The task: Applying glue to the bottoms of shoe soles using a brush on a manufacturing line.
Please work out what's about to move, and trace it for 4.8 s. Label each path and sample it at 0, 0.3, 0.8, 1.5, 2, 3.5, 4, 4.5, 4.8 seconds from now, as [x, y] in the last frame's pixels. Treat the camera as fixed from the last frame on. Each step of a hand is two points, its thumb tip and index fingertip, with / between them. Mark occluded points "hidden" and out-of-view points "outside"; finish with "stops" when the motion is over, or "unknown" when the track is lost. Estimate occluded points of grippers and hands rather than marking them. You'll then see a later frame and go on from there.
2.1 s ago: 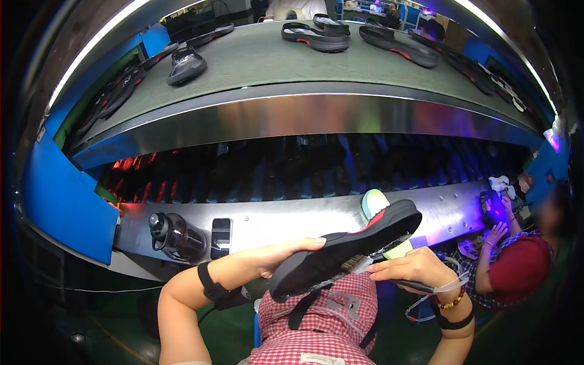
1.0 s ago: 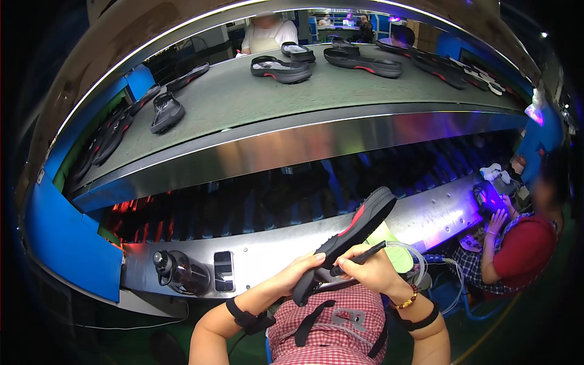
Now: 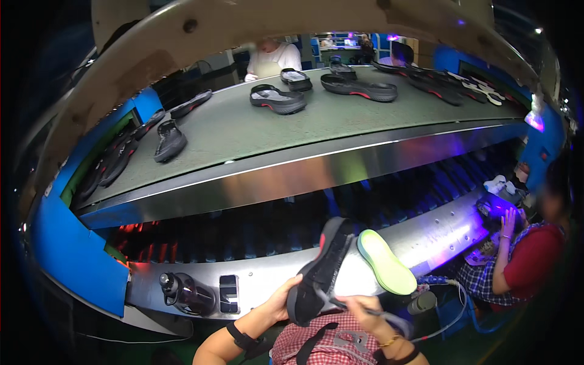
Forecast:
black shoe sole with red accent: [320, 271] [325, 217] [257, 124] [251, 122] [259, 125] hidden hidden [245, 123] [245, 123]
black shoe sole with red accent: [359, 85] [359, 85] [359, 85] [359, 85] [359, 85] [360, 119] [353, 113] [396, 103] [391, 108]
black shoe sole with red accent: [359, 92] [359, 92] [359, 92] [359, 92] [359, 92] [356, 129] [368, 104] [414, 103] [414, 103]
black glue brush with feed tube: [354, 308] [401, 294] hidden hidden hidden hidden hidden hidden hidden
left hand: [302, 278]/[319, 281] [282, 244]/[309, 241] [240, 117]/[240, 137] [279, 136]/[231, 122] [257, 145]/[231, 121] [385, 112]/[366, 93] [372, 114]/[363, 100] [403, 124]/[412, 100] [382, 129]/[376, 121]
right hand: [348, 298]/[343, 295] [430, 281]/[414, 286] [422, 288]/[413, 288] [411, 291]/[402, 292] [409, 291]/[401, 292] [434, 289]/[425, 288] [430, 287]/[428, 287] [425, 289]/[421, 289] [424, 289]/[420, 287]

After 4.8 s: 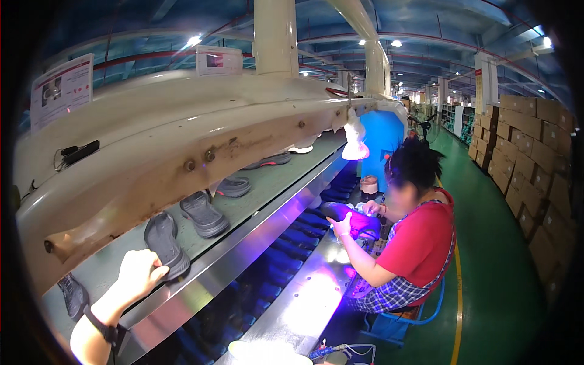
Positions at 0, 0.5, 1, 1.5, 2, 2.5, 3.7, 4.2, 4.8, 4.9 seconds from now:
black shoe sole with red accent: [166, 245] [157, 309] outside outside outside outside outside outside outside outside
black glue brush with feed tube: hidden [308, 355] outside outside outside outside outside outside outside outside
left hand: [166, 274]/[157, 267] [161, 356]/[162, 337] outside outside outside outside outside unknown
right hand: [323, 364]/outside [302, 358]/[296, 354] outside outside outside outside outside outside outside outside

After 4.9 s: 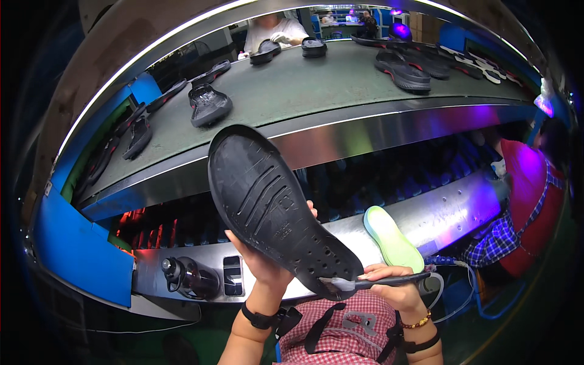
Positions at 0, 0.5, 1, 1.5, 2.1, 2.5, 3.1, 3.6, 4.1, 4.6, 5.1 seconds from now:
black shoe sole with red accent: [281, 215] [353, 205] [372, 256] [362, 267] [355, 264] [346, 255] [345, 260] [329, 252] [310, 241] [304, 234] [318, 231]
black glue brush with feed tube: [376, 282] [375, 289] [386, 300] [394, 294] [400, 284] [412, 279] [379, 259] [382, 269] [383, 302] [390, 290] [408, 280]
left hand: [222, 238]/[285, 200] [313, 263]/[338, 237] [346, 270]/[362, 254] [332, 266]/[353, 272] [307, 256]/[340, 256] [290, 234]/[327, 235] [309, 240]/[354, 234] [280, 238]/[333, 219] [254, 245]/[319, 208] [245, 252]/[314, 202] [258, 231]/[324, 190]
right hand: [369, 292]/[365, 279] [365, 298]/[359, 287] [378, 312]/[362, 307] [387, 305]/[374, 299] [396, 294]/[388, 286] [401, 289]/[397, 279] [369, 263]/[366, 257] [367, 274]/[365, 262] [372, 308]/[368, 298] [383, 301]/[380, 290] [406, 292]/[401, 281]

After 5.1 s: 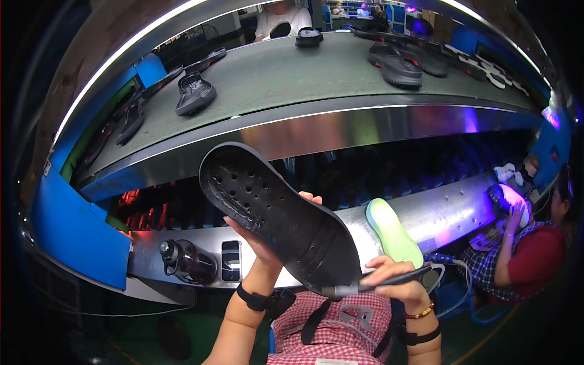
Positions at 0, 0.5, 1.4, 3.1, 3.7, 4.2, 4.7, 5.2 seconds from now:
black shoe sole with red accent: [282, 222] [322, 192] [373, 231] [371, 244] [361, 241] [332, 61] [313, 58] [307, 62]
black glue brush with feed tube: [377, 283] [364, 280] [377, 299] [407, 245] [391, 276] [433, 270] [426, 262] [432, 256]
left hand: [225, 217]/[291, 182] [278, 239]/[329, 222] [334, 242]/[355, 243] [342, 248]/[361, 252] [338, 243]/[349, 248] [292, 75]/[341, 70] [337, 90]/[332, 93] [396, 101]/[383, 77]
right hand: [374, 296]/[369, 283] [355, 288]/[354, 276] [370, 310]/[359, 301] [401, 252]/[394, 244] [384, 279]/[379, 269] [438, 274]/[437, 268] [432, 267]/[427, 264] [426, 269]/[421, 266]

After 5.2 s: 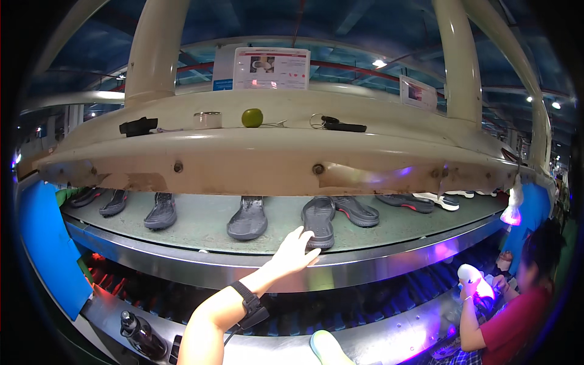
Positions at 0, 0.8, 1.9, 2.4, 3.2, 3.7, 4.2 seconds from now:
black shoe sole with red accent: [318, 223] [273, 330] outside [286, 357] [292, 362] [277, 345] [266, 333]
black glue brush with feed tube: outside outside [315, 348] outside outside outside outside
left hand: [317, 255]/[311, 233] [250, 340]/[292, 338] [256, 351]/[298, 356] [259, 347]/[288, 350] [255, 345]/[296, 348] [240, 337]/[292, 337] [226, 331]/[280, 326]
right hand: outside outside [307, 347]/[306, 340] outside/[283, 362] outside outside outside

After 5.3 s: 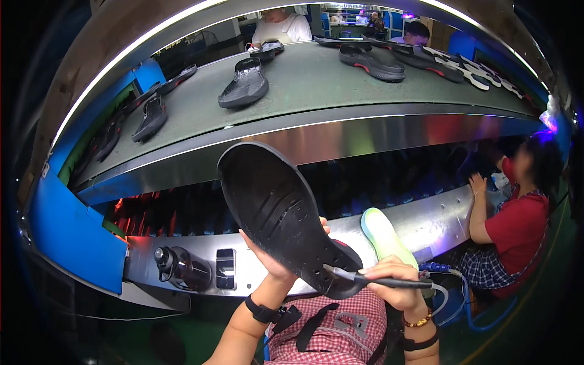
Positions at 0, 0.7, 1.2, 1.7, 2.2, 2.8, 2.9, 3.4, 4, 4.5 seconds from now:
black shoe sole with red accent: [286, 221] [291, 230] [290, 240] [304, 245] [306, 245] [313, 208] [312, 205] [342, 212] [364, 268] [358, 271]
black glue brush with feed tube: [378, 280] [369, 287] [345, 285] [357, 285] [358, 287] [371, 293] [364, 295] [359, 303] [380, 311] [399, 299]
left hand: [235, 230]/[302, 206] [242, 234]/[294, 210] [260, 229]/[296, 213] [282, 234]/[314, 215] [273, 241]/[312, 218] [281, 260]/[331, 234] [285, 258]/[329, 237] [300, 261]/[334, 235] [340, 279]/[361, 263] [328, 272]/[352, 277]
right hand: [364, 295]/[363, 281] [358, 294]/[357, 283] [337, 292]/[335, 284] [351, 293]/[345, 285] [349, 292]/[346, 284] [357, 297]/[356, 284] [355, 301]/[356, 289] [353, 313]/[344, 304] [375, 320]/[357, 317] [391, 304]/[378, 300]

